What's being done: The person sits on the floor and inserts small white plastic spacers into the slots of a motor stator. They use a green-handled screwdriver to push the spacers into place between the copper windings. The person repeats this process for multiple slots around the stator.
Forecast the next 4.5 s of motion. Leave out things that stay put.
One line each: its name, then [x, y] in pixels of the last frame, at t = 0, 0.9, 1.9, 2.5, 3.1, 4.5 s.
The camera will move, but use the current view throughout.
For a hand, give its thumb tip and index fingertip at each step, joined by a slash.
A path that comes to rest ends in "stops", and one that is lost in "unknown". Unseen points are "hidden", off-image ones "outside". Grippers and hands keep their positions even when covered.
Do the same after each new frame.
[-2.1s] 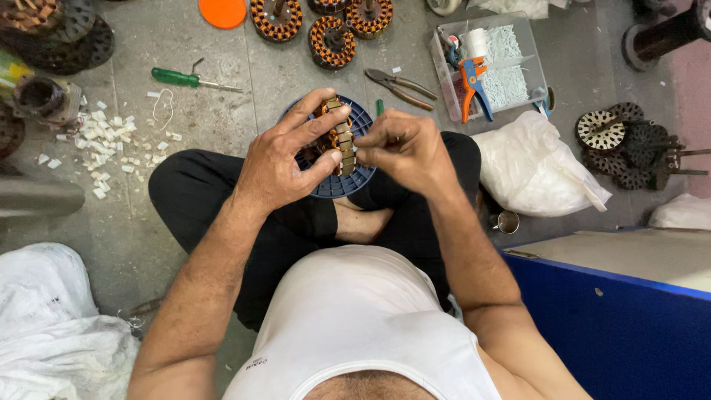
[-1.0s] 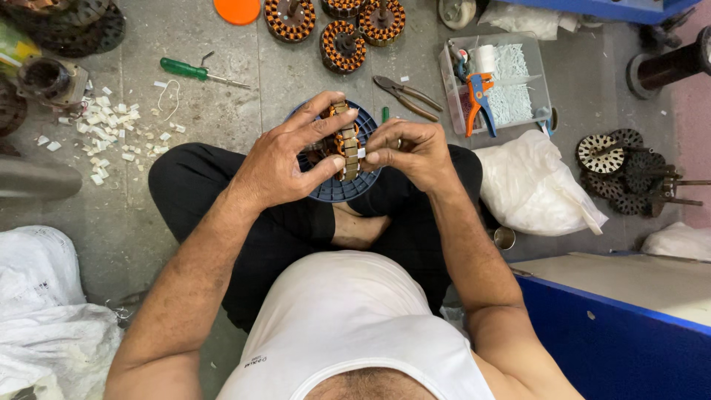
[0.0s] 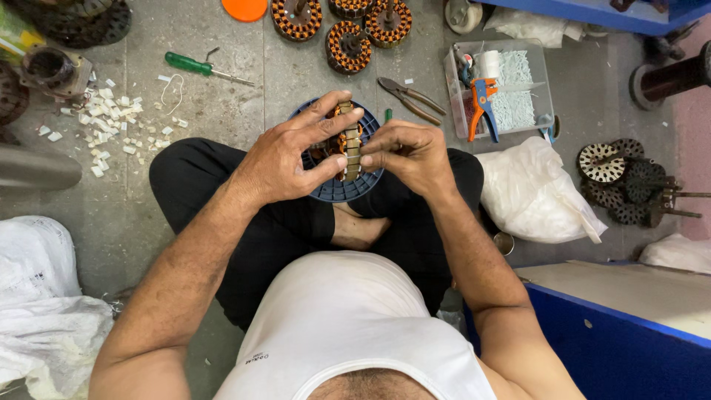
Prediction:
green-handled screwdriver: [389, 116] [389, 116] [397, 116] [577, 167] [495, 188] [558, 174]
left hand: [342, 167]/[357, 118] [353, 185]/[345, 95] [343, 164]/[353, 111] [347, 164]/[360, 112] [354, 169]/[364, 125] [352, 163]/[359, 118]
right hand: [365, 161]/[367, 150] [391, 150]/[400, 136] [389, 137]/[395, 124] [404, 168]/[432, 156] [374, 169]/[406, 164] [382, 157]/[408, 148]

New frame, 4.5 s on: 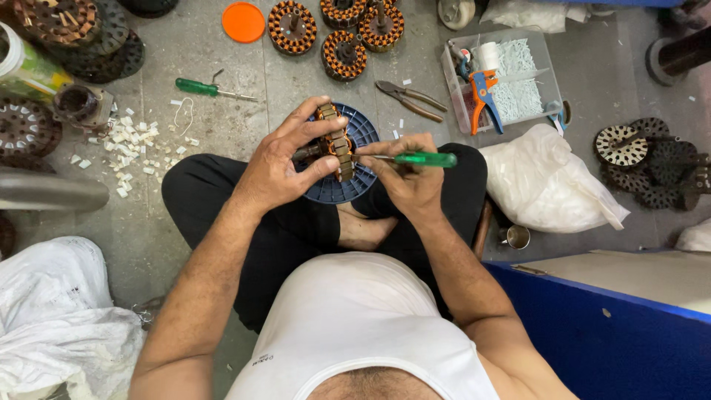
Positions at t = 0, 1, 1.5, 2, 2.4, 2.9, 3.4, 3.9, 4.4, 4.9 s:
green-handled screwdriver: [413, 159] [401, 166] [366, 164] [397, 141] [396, 148] [377, 164] [397, 149] [405, 144] [406, 123] [409, 146]
left hand: [338, 167]/[341, 123] [348, 182]/[323, 148] [349, 183]/[324, 150] [348, 184]/[325, 149] [348, 185]/[333, 158] [349, 184]/[333, 156] [347, 187]/[332, 165] stops
right hand: [371, 159]/[395, 148] [362, 159]/[382, 143] [345, 164]/[351, 144] [360, 156]/[376, 124] [361, 154]/[375, 133] [361, 163]/[363, 145] [358, 154]/[377, 139] [363, 154]/[385, 132] [366, 149]/[390, 118] [363, 155]/[390, 137]

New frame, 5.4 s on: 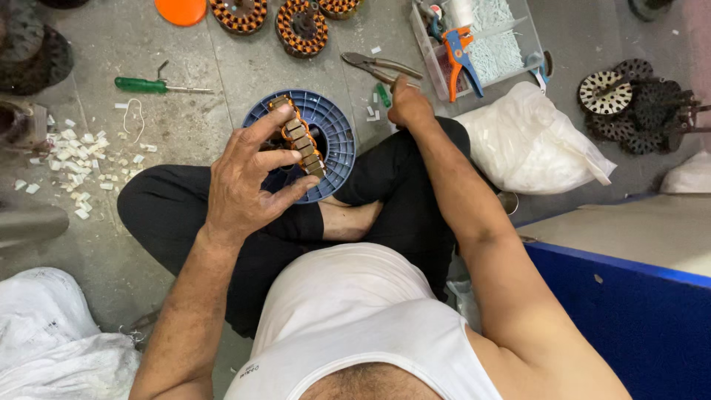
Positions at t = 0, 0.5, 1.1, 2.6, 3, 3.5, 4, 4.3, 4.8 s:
green-handled screwdriver: [384, 97] [381, 101] [372, 112] stops
small white plastic spacer: hidden hidden [390, 150] [336, 162] [331, 148] stops
left hand: [322, 182]/[295, 150] [292, 173]/[256, 146] [332, 229]/[324, 208] [314, 178]/[295, 154] [309, 164]/[302, 114] [308, 164]/[303, 117] stops
right hand: [398, 107]/[398, 87] [385, 114]/[384, 105] [394, 159]/[399, 152] [348, 171]/[345, 156] [340, 157]/[341, 142] [333, 157]/[334, 148] [333, 159]/[335, 149] [336, 154]/[331, 141] [340, 155]/[331, 140]

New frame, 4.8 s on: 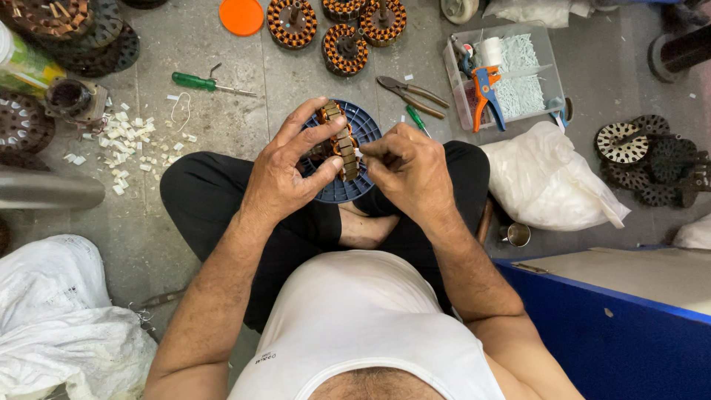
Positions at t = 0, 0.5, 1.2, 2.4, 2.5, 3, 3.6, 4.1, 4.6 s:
green-handled screwdriver: [416, 118] [416, 118] [416, 118] [416, 118] [416, 118] [409, 109] [443, 105] [512, 166] [466, 194]
left hand: [339, 166]/[342, 124] [340, 167]/[342, 125] [337, 170]/[340, 125] [341, 182]/[326, 104] [344, 189]/[318, 98] [344, 188]/[337, 114] [338, 170]/[340, 114] [344, 175]/[351, 118] [348, 173]/[352, 121]
right hand: [370, 160]/[365, 145] [366, 160]/[360, 147] [363, 155]/[360, 146] [411, 118]/[416, 108] [418, 128]/[422, 118] [418, 135]/[419, 121] [426, 121]/[439, 106] [395, 171]/[432, 153] [378, 181]/[399, 175]

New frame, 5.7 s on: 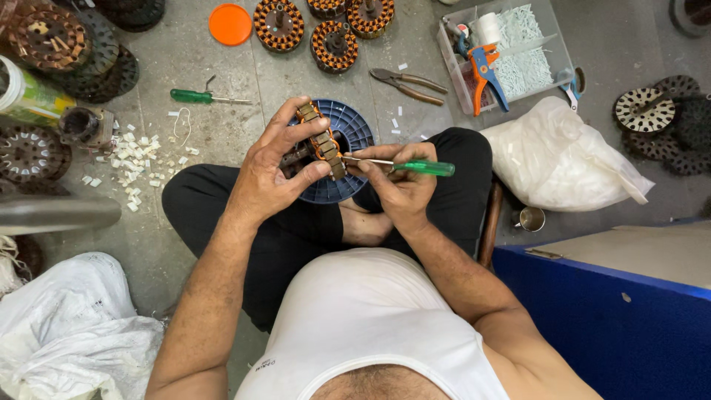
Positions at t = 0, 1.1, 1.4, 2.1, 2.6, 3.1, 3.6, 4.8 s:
green-handled screwdriver: [411, 166] [377, 171] [386, 162] [395, 145] [388, 154] [430, 89] [398, 105] hidden
left hand: [329, 173]/[323, 126] [337, 181]/[316, 161] [336, 180]/[311, 165] [337, 181]/[313, 166] [337, 181]/[315, 167] [338, 178]/[313, 144] [338, 185]/[309, 110] [288, 206]/[254, 162]
right hand: [370, 163]/[399, 156] [343, 159]/[365, 148] [345, 154]/[366, 144] [355, 152]/[381, 129] [349, 155]/[366, 138] [416, 113]/[431, 80] [408, 99]/[407, 88] [392, 121]/[393, 121]

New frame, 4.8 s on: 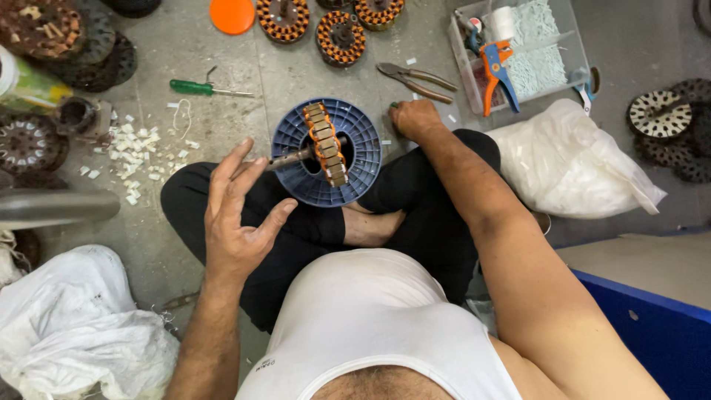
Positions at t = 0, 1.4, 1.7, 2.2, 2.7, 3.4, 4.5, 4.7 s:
small white plastic spacer: hidden [364, 234] [363, 236] [362, 162] [353, 152] hidden [349, 153] [347, 153]
left hand: [295, 205]/[263, 161] [358, 246]/[355, 239] [361, 243]/[353, 245] [337, 173]/[321, 141] [332, 167]/[326, 118] stops
right hand: [399, 117]/[400, 117] [368, 240]/[370, 231] [368, 238]/[368, 232] [372, 170]/[372, 155] [359, 160]/[362, 149] [358, 162]/[357, 150] [358, 153]/[357, 145] [356, 154]/[354, 143]

